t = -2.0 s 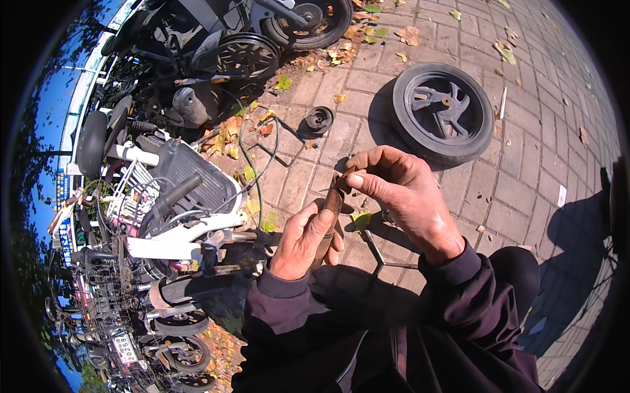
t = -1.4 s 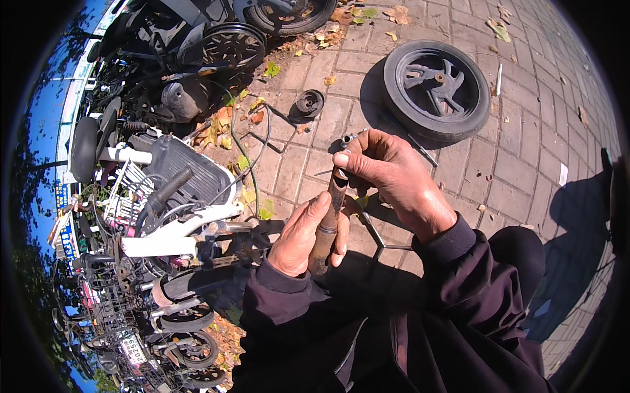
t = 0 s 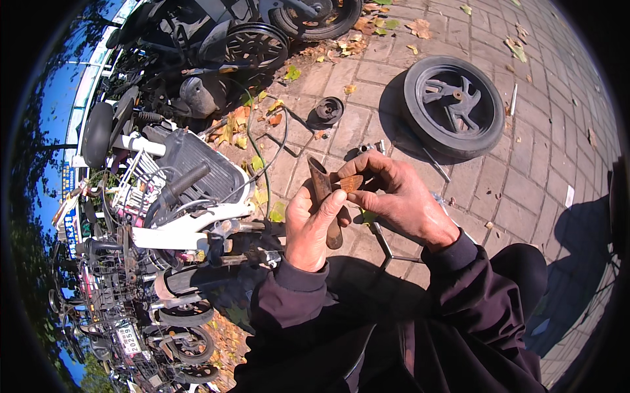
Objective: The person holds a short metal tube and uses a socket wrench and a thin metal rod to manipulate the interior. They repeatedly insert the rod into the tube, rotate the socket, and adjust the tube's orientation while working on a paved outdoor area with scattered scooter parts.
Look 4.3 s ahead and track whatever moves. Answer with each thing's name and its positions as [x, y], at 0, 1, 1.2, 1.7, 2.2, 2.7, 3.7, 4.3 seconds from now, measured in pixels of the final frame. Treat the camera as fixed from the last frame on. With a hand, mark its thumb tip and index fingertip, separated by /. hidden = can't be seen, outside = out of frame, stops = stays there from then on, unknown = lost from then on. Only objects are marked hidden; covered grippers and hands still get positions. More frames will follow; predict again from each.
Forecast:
short rusty metal tube: [326, 201] [293, 210] [293, 228] [290, 229] [262, 198] [292, 201] [291, 204] [303, 203]
small rusty ridged wedge nut: [350, 183] [341, 190] [346, 192] [335, 193] [336, 187] [336, 193] [325, 201] [313, 211]
left hand: [341, 190]/[338, 181] [320, 219]/[317, 189] [336, 228]/[319, 197] [331, 214]/[311, 187] [265, 189]/[268, 169] [280, 184]/[296, 170] [274, 185]/[289, 180] [279, 183]/[306, 175]
right hand: [355, 200]/[345, 178] [347, 204]/[333, 181] [352, 205]/[335, 180] [342, 203]/[330, 183] [340, 194]/[334, 179] [339, 187]/[344, 198] [331, 196]/[335, 202] [321, 211]/[324, 209]

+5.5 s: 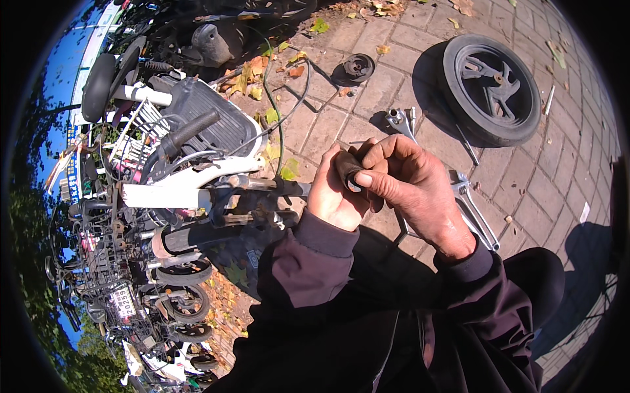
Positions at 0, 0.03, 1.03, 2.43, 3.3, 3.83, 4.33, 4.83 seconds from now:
short rusty metal tube: [348, 169] [348, 169] [326, 164] [326, 166] [346, 173] [370, 169] [419, 149] [468, 125]
small rusty ridged wedge nut: [355, 180] [356, 180] [343, 202] [338, 208] [355, 194] hidden hidden hidden
left hand: [332, 140]/[365, 139] [333, 141]/[366, 140] [310, 131]/[328, 141] [312, 127]/[329, 140] [324, 145]/[341, 152] [354, 131]/[381, 147] [352, 132]/[371, 131] [328, 161]/[352, 153]
right hand: [360, 174]/[370, 175] [359, 176]/[368, 174] [349, 214]/[354, 183] [347, 220]/[348, 191] [360, 187]/[356, 169] [395, 143]/[386, 164] [426, 136]/[419, 141] [459, 129]/[466, 125]

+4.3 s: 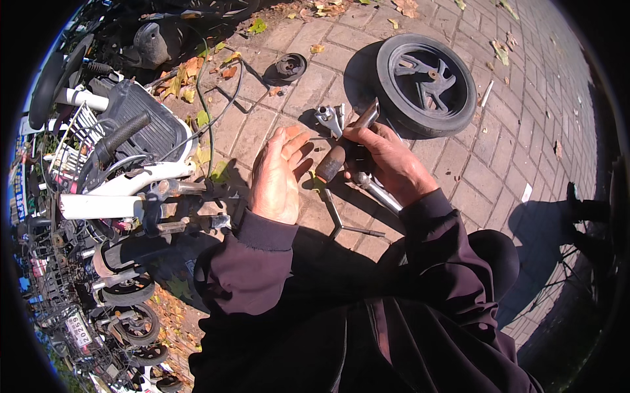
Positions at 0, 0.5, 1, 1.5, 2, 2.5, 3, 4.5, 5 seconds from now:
short rusty metal tube: [348, 141] [399, 118] [399, 116] [395, 116] [387, 123] [363, 125] [386, 100] [271, 168] [234, 183]
small rusty ridged wedge nut: hidden hidden hidden hidden hidden hidden hidden [252, 158] [216, 171]
left hand: [279, 127]/[299, 127] [254, 157]/[278, 148] [246, 168]/[269, 158] [250, 165]/[270, 152] [255, 167]/[270, 153] [259, 159]/[277, 147] [252, 166]/[272, 153] [278, 151]/[278, 155] [245, 160]/[247, 168]
right hand: [353, 128]/[347, 135] [389, 122]/[397, 119] [387, 118]/[394, 117] [382, 119]/[391, 119] [375, 124]/[383, 123] [374, 111]/[370, 122] [371, 108]/[377, 105] [300, 164]/[290, 138] [354, 125]/[358, 125]

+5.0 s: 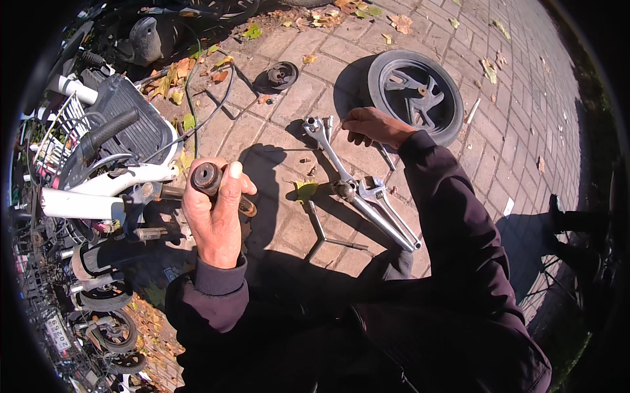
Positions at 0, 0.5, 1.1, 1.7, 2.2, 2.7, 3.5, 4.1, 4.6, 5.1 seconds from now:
short rusty metal tube: [222, 191] [222, 195] [204, 186] [240, 156] [274, 162] [271, 171] [264, 192] [280, 193] [274, 210] [281, 219]
small rusty ridged wedge nut: [205, 176] [203, 175] [186, 172] [239, 150] [277, 159] hidden hidden hidden hidden hidden
chrome multi-head socket wrench: [330, 153] [330, 153] [325, 148] [323, 97] [285, 123] [271, 148] [324, 123] [345, 132] [336, 139] [336, 137]
left hand: [236, 167]/[237, 175] [233, 163]/[232, 178] [219, 158]/[218, 170] [273, 144]/[253, 156] [289, 162]/[279, 146] [299, 166]/[286, 146] [294, 162]/[273, 176] [304, 175]/[287, 184] [302, 188]/[284, 199] [311, 199]/[293, 207]
right hand: [343, 138]/[346, 138] [367, 150]/[374, 143] [335, 169]/[340, 160] [365, 145]/[368, 135] [357, 194]/[352, 163] [344, 207]/[340, 180] [367, 164]/[359, 184] [368, 156]/[370, 175] [358, 161]/[358, 174] [359, 163]/[356, 178]

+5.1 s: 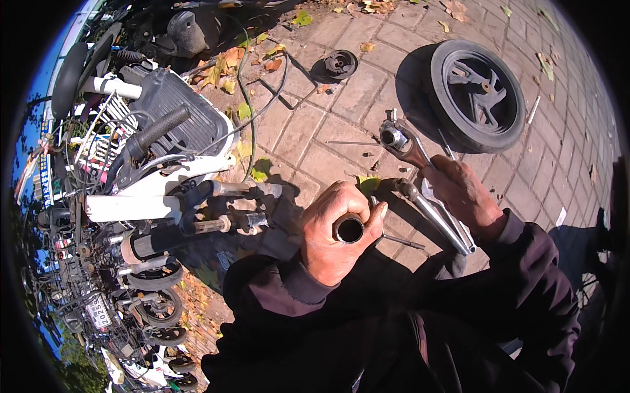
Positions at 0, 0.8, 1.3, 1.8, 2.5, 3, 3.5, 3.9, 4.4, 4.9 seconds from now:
short rusty metal tube: [348, 229] [355, 227] [309, 212] [215, 199] [167, 171] [150, 188] [150, 188] [145, 198] [162, 211] [163, 210]
chrome multi-head socket wrench: [412, 154] [416, 168] [427, 168] [446, 165] hidden hidden [442, 155] stops
thin metal rod: [351, 142] [351, 142] [351, 142] [351, 142] [351, 142] [351, 142] [351, 142] [351, 142] [351, 142] [367, 161]
left hand: [380, 208]/[362, 219] [382, 212]/[364, 221] [349, 201]/[327, 211] [135, 145]/[177, 148] [139, 132]/[143, 146] [137, 142]/[133, 153] [140, 143]/[137, 151] [144, 149]/[138, 158] [148, 158]/[145, 170] [144, 161]/[144, 172]
right hand: [428, 170]/[423, 183] [426, 179]/[426, 187] [430, 172]/[432, 176] [457, 177]/[461, 171] [405, 149]/[405, 137] [406, 146]/[409, 139] [401, 144]/[403, 141] [408, 134]/[410, 129] [379, 140]/[376, 133] [387, 146]/[386, 143]

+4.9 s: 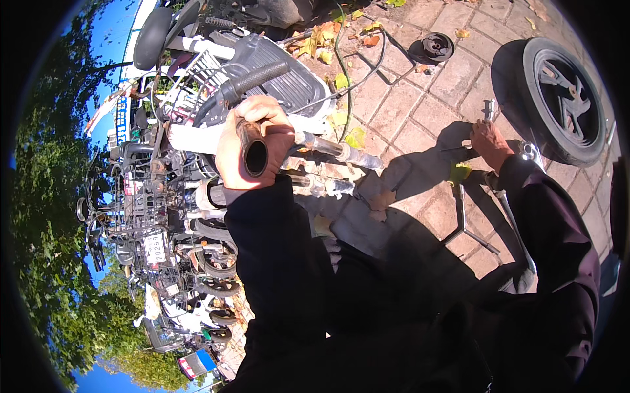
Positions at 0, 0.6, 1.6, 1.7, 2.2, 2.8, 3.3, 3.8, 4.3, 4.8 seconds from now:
short rusty metal tube: [252, 147] [246, 130] [250, 137] [258, 138] [271, 144] [236, 119] [237, 131] [237, 127] [218, 147] [225, 159]
thin metal rod: [461, 147] [390, 111] [273, 152] [274, 151] [263, 142] [301, 145] [326, 148] [319, 146] [288, 169] [266, 181]
left hand: [240, 100]/[239, 108] [240, 91]/[234, 98] [308, 162]/[310, 172] [332, 184]/[333, 193] [359, 216]/[355, 221] [181, 94]/[198, 98] [118, 131]/[177, 101] [115, 133]/[170, 107] [117, 139]/[158, 140] [144, 128]/[167, 135]
right hand: [480, 139]/[479, 135] [446, 136]/[428, 132] [370, 217]/[366, 188] [368, 220]/[364, 194] [363, 244]/[360, 222] [332, 185]/[330, 170] [344, 162]/[335, 145] [338, 160]/[345, 156] [317, 189]/[322, 198] [309, 206]/[313, 199]

